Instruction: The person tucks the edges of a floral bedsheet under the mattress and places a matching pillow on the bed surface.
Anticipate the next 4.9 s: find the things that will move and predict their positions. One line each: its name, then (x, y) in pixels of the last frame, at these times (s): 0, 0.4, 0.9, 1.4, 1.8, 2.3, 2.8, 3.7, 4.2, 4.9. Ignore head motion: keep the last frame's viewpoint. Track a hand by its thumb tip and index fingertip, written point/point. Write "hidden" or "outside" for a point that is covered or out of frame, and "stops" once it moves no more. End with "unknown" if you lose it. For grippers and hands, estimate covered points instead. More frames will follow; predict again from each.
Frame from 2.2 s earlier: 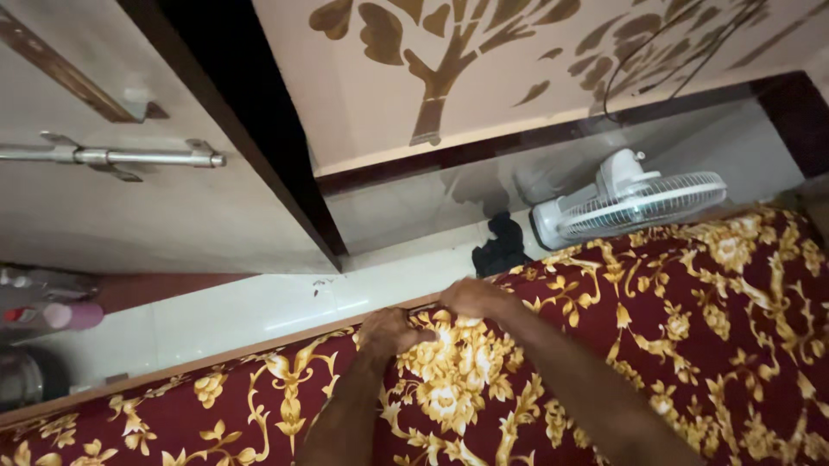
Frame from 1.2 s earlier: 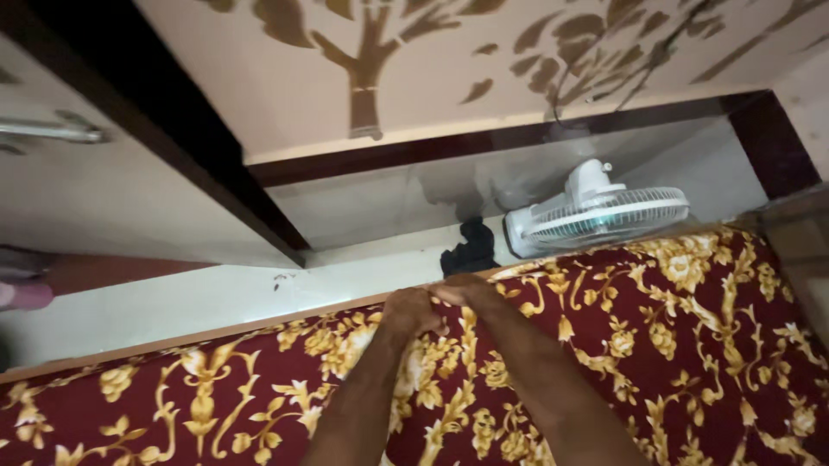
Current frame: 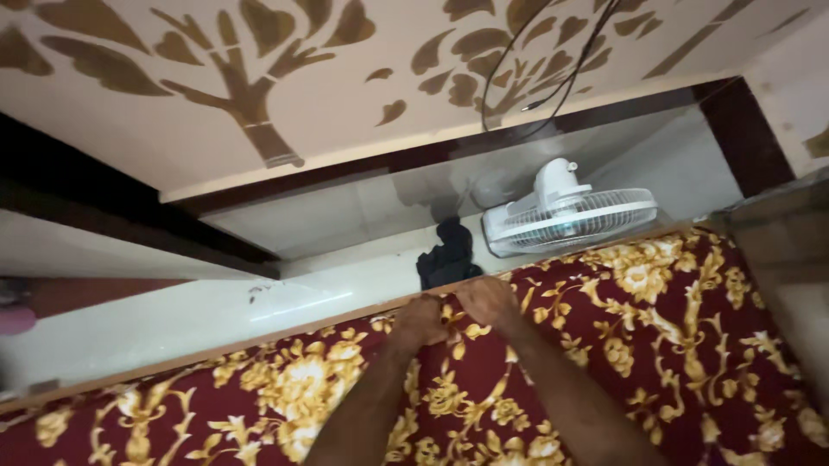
maroon and gold floral bedsheet: (473, 382) (486, 379) (489, 383) (500, 390) (504, 389) (504, 392) (516, 398) (541, 393) (550, 393) (479, 401)
left hand: (447, 337)/(433, 311) (467, 333)/(430, 315) (473, 334)/(439, 313) (479, 345)/(442, 334) (462, 349)/(427, 326) (474, 351)/(433, 346) (533, 344)/(501, 329) (543, 342)/(508, 316) (574, 306)/(544, 312) (464, 309)/(447, 320)
right hand: (463, 291)/(468, 295) (488, 298)/(495, 301) (483, 304)/(497, 313) (478, 312)/(487, 312) (489, 313)/(493, 317) (560, 292)/(566, 301) (550, 294)/(558, 299) (609, 280)/(608, 281) (602, 286)/(600, 295) (569, 277)/(575, 280)

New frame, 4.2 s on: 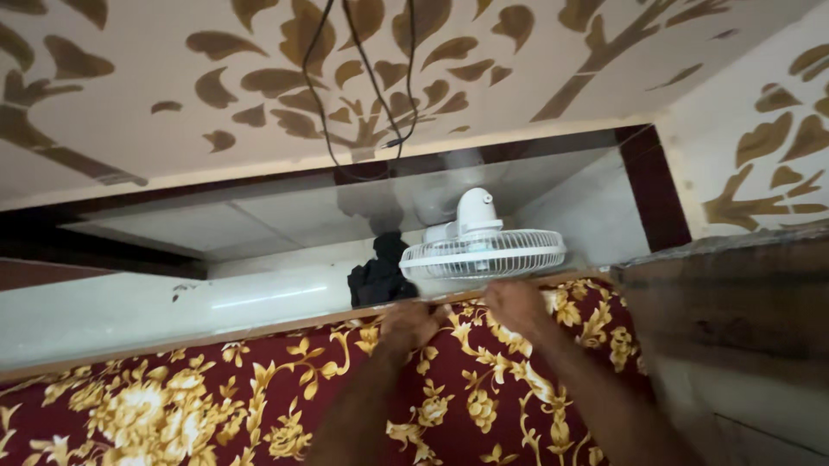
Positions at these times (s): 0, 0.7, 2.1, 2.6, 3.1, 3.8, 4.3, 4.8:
maroon and gold floral bedsheet: (421, 395) (357, 399) (101, 462) outside outside outside outside (134, 410)
left hand: (448, 311)/(427, 315) (343, 309)/(334, 319) (228, 321)/(229, 329) (196, 332)/(191, 338) (195, 330)/(196, 342) (111, 351)/(88, 342) (98, 343)/(98, 339) (96, 350)/(95, 338)
right hand: (486, 292)/(489, 301) (463, 282)/(474, 285) (252, 355)/(269, 323) (265, 353)/(279, 320) (266, 350)/(275, 322) (286, 328)/(289, 302) (162, 363)/(205, 324) (156, 347)/(193, 324)

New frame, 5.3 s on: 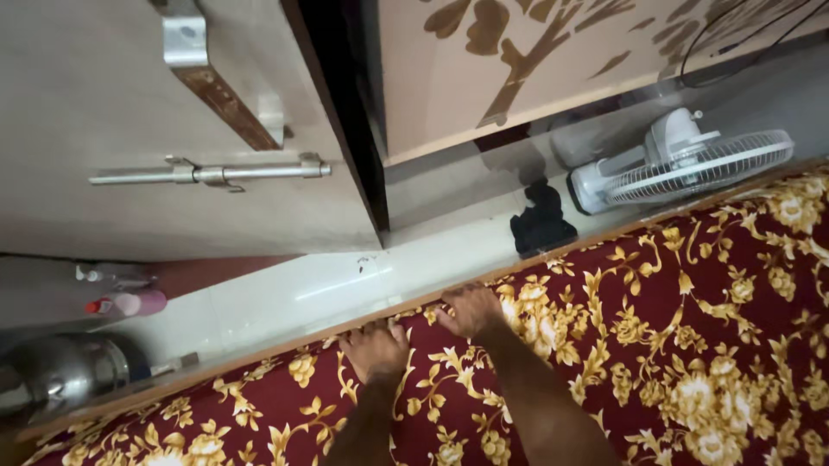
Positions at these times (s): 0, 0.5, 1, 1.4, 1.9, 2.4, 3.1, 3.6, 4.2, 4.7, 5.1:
maroon and gold floral bedsheet: (531, 369) (531, 354) (525, 364) (446, 345) stops
left hand: (393, 321)/(374, 309) (381, 307)/(366, 303) (374, 299)/(356, 302) (410, 382)/(388, 356) outside/(390, 447) outside/(396, 455) outside outside outside outside outside
right hand: (434, 309)/(443, 291) (425, 297)/(434, 280) (490, 435)/(501, 397) (484, 403)/(494, 361) (491, 378)/(500, 339) (536, 437)/(552, 402) outside outside outside outside outside

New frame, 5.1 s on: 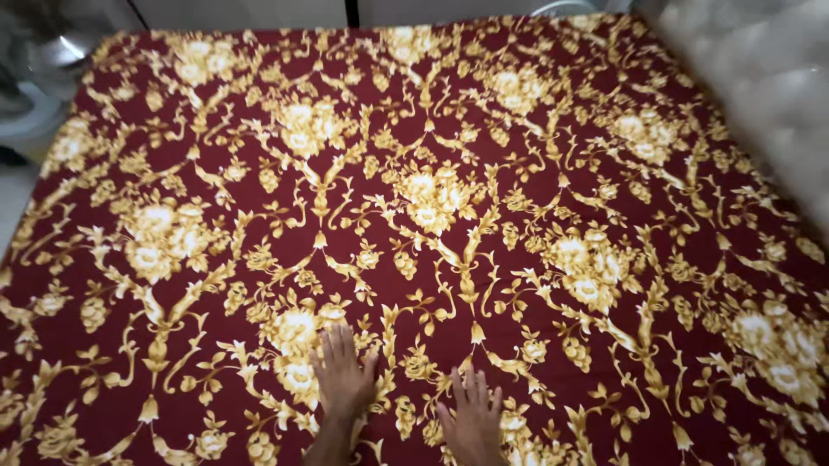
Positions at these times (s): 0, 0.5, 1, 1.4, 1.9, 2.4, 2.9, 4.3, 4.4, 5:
maroon and gold floral bedsheet: (421, 246) (421, 246) (423, 322) (409, 355) (416, 397) (392, 432) (371, 434) (285, 463) outside (313, 464)
left hand: (373, 356)/(341, 330) (359, 455)/(328, 423) outside/(323, 461) outside outside outside outside outside outside outside
right hand: (441, 395)/(461, 360) (441, 385)/(462, 349) (435, 450)/(450, 413) outside outside outside outside outside outside outside

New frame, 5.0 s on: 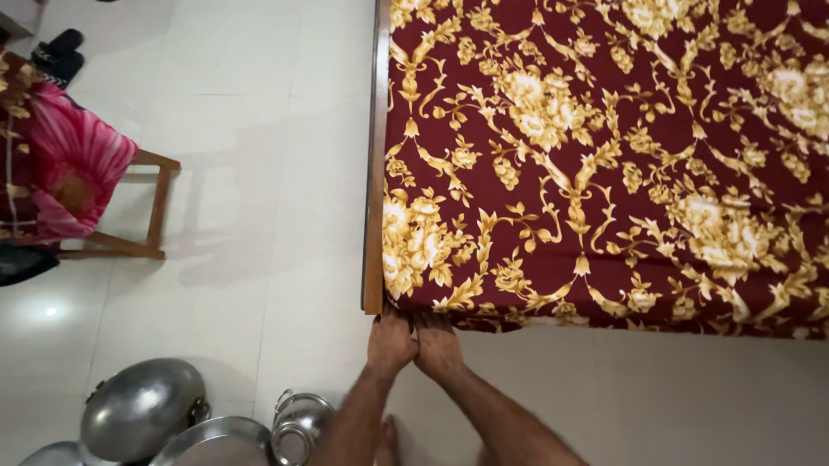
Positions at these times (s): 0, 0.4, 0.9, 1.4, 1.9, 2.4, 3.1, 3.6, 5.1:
maroon and gold floral bedsheet: (602, 162) (596, 165) (581, 177) (597, 178) (608, 173) (621, 169) (611, 170) (592, 153) (609, 173)
left hand: (415, 333)/(409, 312) (389, 358)/(398, 323) (408, 336)/(415, 318) (407, 343)/(417, 309) (419, 322)/(422, 294) (421, 319)/(422, 280) (434, 318)/(435, 292) (429, 269)/(418, 238) (430, 332)/(428, 307)
right hand: (416, 345)/(416, 314) (412, 333)/(412, 306) (425, 340)/(420, 310) (422, 322)/(422, 301) (437, 326)/(437, 290) (437, 312)/(433, 296) (452, 311)/(450, 298) (443, 266)/(449, 242) (458, 331)/(455, 305)

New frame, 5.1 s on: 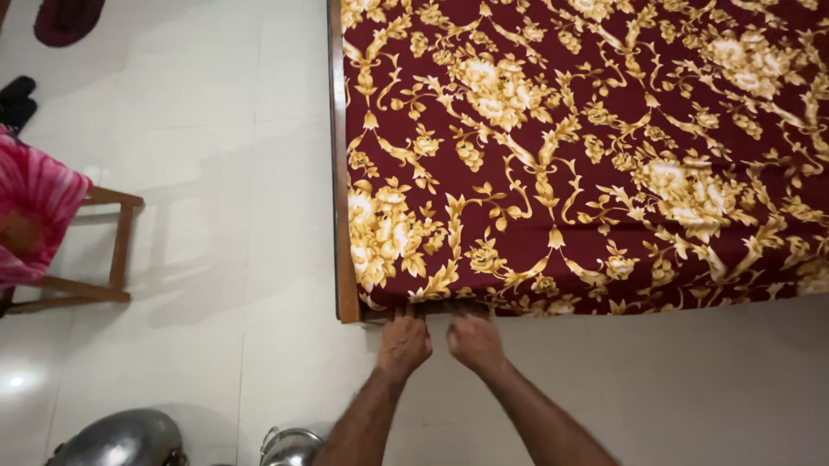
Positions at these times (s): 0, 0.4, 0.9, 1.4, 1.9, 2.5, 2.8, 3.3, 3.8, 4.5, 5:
maroon and gold floral bedsheet: (583, 155) (587, 161) (598, 163) (605, 170) (626, 176) (632, 177) (629, 171) (624, 173) (608, 168) stops
left hand: (424, 331)/(420, 306) (446, 347)/(446, 327) (449, 339)/(444, 312) (489, 344)/(489, 316) (494, 345)/(483, 318) (543, 350)/(539, 331) (524, 348)/(520, 331) (564, 366)/(565, 337) (558, 356)/(544, 334) (581, 353)/(578, 322) (588, 359)/(585, 339)
right hand: (452, 328)/(446, 302) (454, 335)/(456, 298) (475, 346)/(477, 307) (490, 335)/(490, 312) (560, 352)/(558, 318) (549, 347)/(543, 308) (582, 361)/(574, 334) (585, 357)/(586, 330) (559, 356)/(552, 325) (581, 340)/(573, 305) (632, 353)/(626, 324)

